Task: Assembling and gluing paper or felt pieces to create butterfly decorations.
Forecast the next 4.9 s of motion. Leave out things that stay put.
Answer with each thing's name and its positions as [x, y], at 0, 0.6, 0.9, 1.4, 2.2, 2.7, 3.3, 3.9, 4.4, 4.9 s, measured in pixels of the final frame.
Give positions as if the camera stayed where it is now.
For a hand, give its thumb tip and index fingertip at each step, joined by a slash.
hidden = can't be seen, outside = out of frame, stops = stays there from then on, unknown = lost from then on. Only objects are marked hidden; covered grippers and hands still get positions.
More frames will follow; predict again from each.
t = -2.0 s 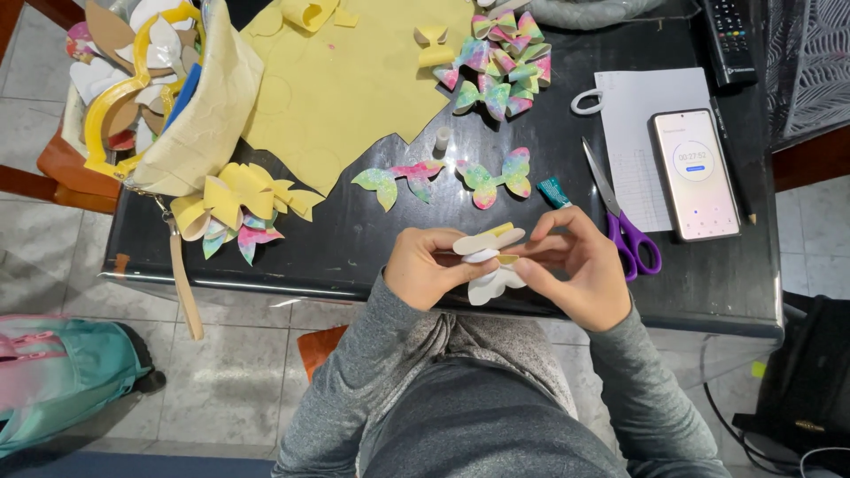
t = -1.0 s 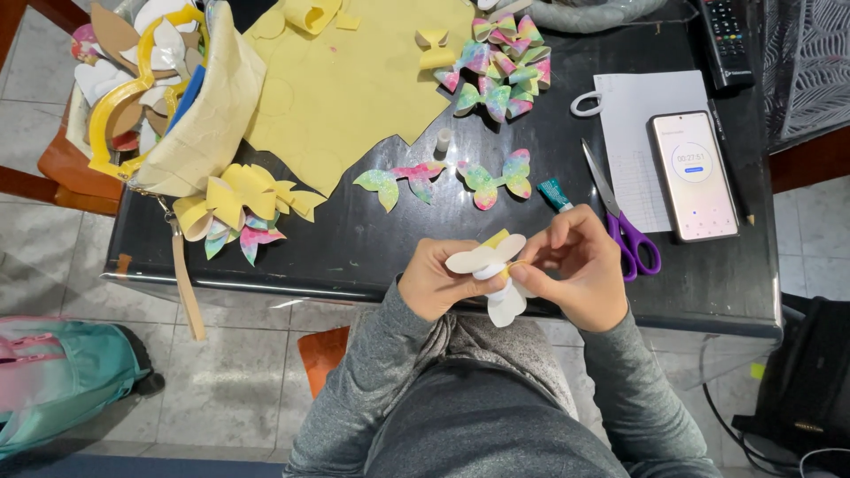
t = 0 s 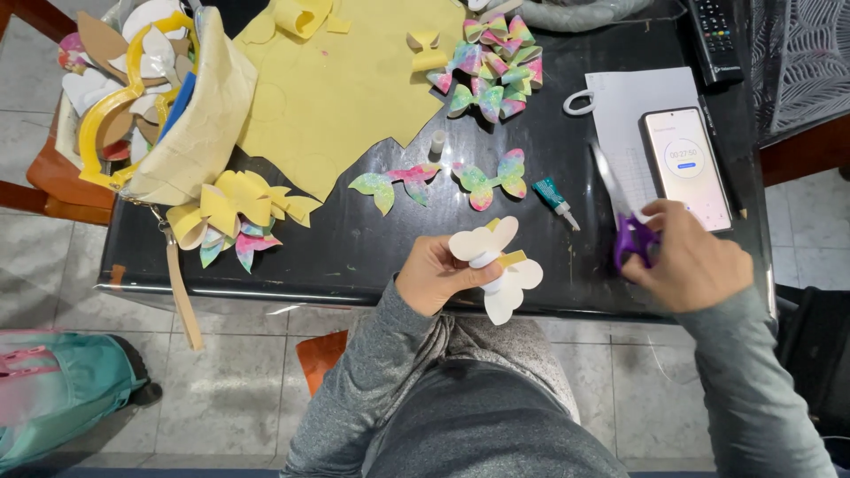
layered butterfly bow with white backing: [495, 267] [504, 263] [499, 257] [505, 260] [507, 261] [508, 262] [509, 261] [494, 261] [465, 289] [483, 323]
purple-handled scissors: [624, 218] [551, 343] [547, 346] [534, 306] [533, 302] [536, 299] [540, 297] [628, 224] [617, 208] [617, 208]
teal glue tube: [555, 202] [555, 202] [555, 202] [555, 202] [555, 202] [555, 202] [555, 202] [555, 202] [555, 202] [568, 173]
left hand: [494, 271]/[498, 255] [505, 268]/[505, 250] [498, 259]/[501, 240] [512, 268]/[513, 253] [516, 267]/[517, 256] [516, 266]/[517, 255] [517, 267]/[519, 252] [500, 265]/[492, 242] [458, 293]/[459, 273] [481, 314]/[483, 330]
right hand: [621, 258]/[655, 216] [533, 401]/[547, 370] [539, 410]/[548, 381] [519, 366]/[529, 340] [511, 357]/[527, 339] [513, 356]/[529, 340] [511, 354]/[529, 340] [610, 279]/[632, 235] [573, 207]/[577, 194] [573, 171]/[569, 165]

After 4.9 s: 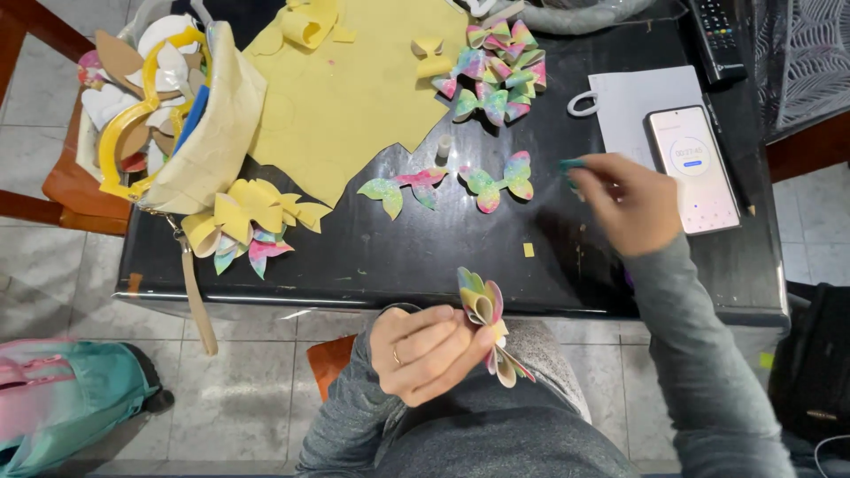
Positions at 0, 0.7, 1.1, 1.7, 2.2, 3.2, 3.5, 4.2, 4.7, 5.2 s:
layered butterfly bow with white backing: [490, 325] [501, 330] [503, 330] [506, 331] [507, 330] [510, 329] [511, 329] [513, 331] [514, 332] [465, 285]
teal glue tube: [574, 174] [569, 305] [567, 307] [573, 311] [578, 310] [589, 312] [590, 309] [590, 299] [596, 284] [565, 203]
left hand: [489, 316]/[491, 333] [493, 334]/[502, 340] [498, 338]/[504, 344] [504, 342]/[507, 346] [506, 341]/[509, 346] [508, 339]/[511, 343] [510, 338]/[511, 343] [517, 334]/[512, 349] [517, 334]/[514, 348] [471, 284]/[460, 263]
right hand: [579, 172]/[574, 166] [580, 313]/[564, 305] [569, 322]/[562, 310] [571, 327]/[566, 317] [575, 328]/[566, 318] [588, 329]/[582, 318] [587, 326]/[578, 316] [583, 318]/[577, 309] [603, 293]/[591, 290] [567, 195]/[566, 181]

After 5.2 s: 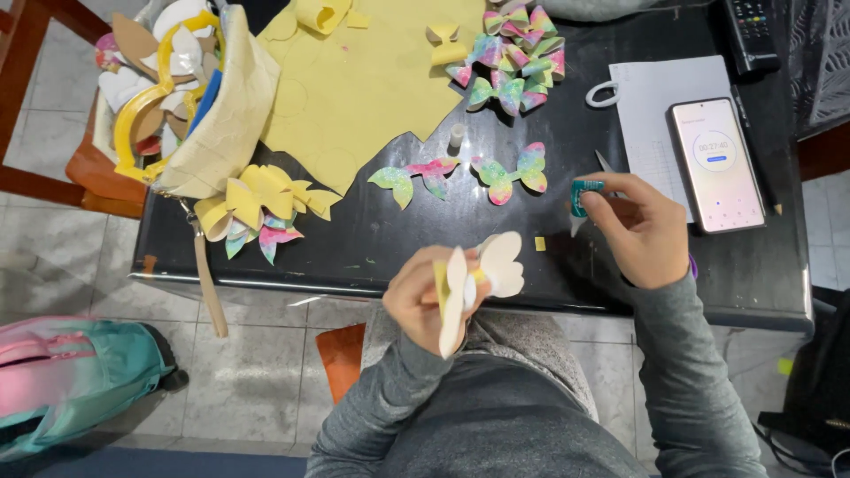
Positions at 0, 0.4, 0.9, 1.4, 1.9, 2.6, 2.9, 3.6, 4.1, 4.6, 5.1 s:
layered butterfly bow with white backing: [475, 284] [476, 265] [482, 273] [486, 280] [487, 281] [485, 277] [482, 280] [476, 268] [462, 254] [463, 263] [464, 268]
teal glue tube: [582, 203] [556, 212] [546, 204] stops
small yellow strip offcut: [539, 243] [539, 243] [539, 243] [539, 243] [539, 243] [539, 243] [539, 243] [539, 243] [532, 242] [523, 235] [490, 294]
left hand: [482, 283]/[471, 262] [485, 263]/[474, 250] [494, 269]/[490, 261] [503, 289]/[494, 267] [506, 288]/[493, 268] [499, 282]/[491, 272] [500, 287]/[494, 272] [488, 268]/[492, 257] [476, 256]/[470, 243] [484, 266]/[479, 254] [482, 268]/[489, 259]
right hand: [585, 194]/[584, 180] [559, 197]/[556, 178] [562, 227]/[524, 208] [510, 274]/[506, 257] [501, 279]/[511, 256] [493, 283]/[547, 260] [497, 285]/[550, 285] [557, 277]/[579, 247] [537, 237]/[538, 222] [526, 243]/[528, 237] [505, 279]/[525, 307]

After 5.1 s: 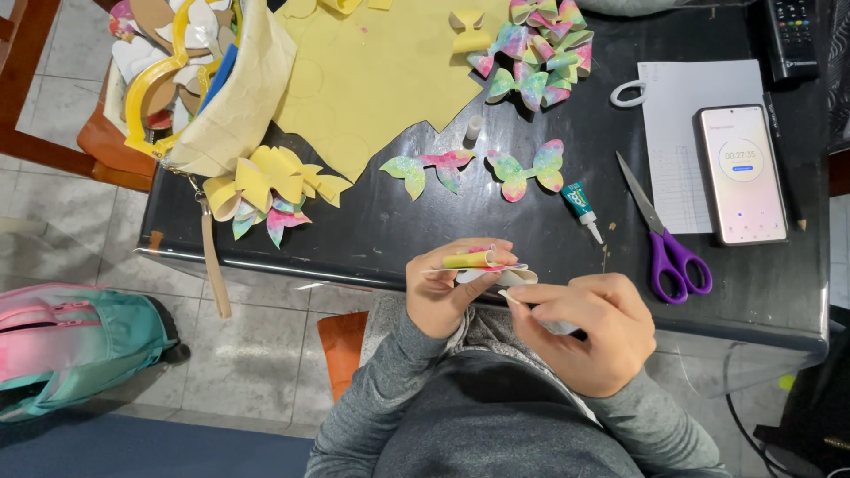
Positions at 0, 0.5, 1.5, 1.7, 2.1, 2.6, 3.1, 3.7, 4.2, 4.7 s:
layered butterfly bow with white backing: [481, 267] [479, 271] [481, 271] [482, 271] [483, 270] [483, 270] [487, 274] [476, 246] [485, 244] [487, 226]
small yellow strip offcut: [507, 296] [508, 282] [512, 279] [514, 281] [513, 280] [514, 280] [542, 287] [557, 248] [546, 241] hidden
left hand: [499, 269]/[507, 259] [503, 277]/[498, 269] [507, 272]/[504, 266] [508, 274]/[503, 267] [510, 272]/[504, 264] [511, 273]/[509, 264] [502, 270]/[512, 270] [490, 248]/[497, 242] [498, 242]/[508, 235] [499, 223]/[509, 220]
right hand: [524, 282]/[543, 312] [521, 274]/[553, 309] [529, 264]/[547, 304] [536, 266]/[549, 307] [533, 265]/[549, 303] [536, 266]/[546, 302] [556, 280]/[611, 320] [565, 252]/[568, 247] [555, 245]/[553, 241] [554, 229]/[553, 226]

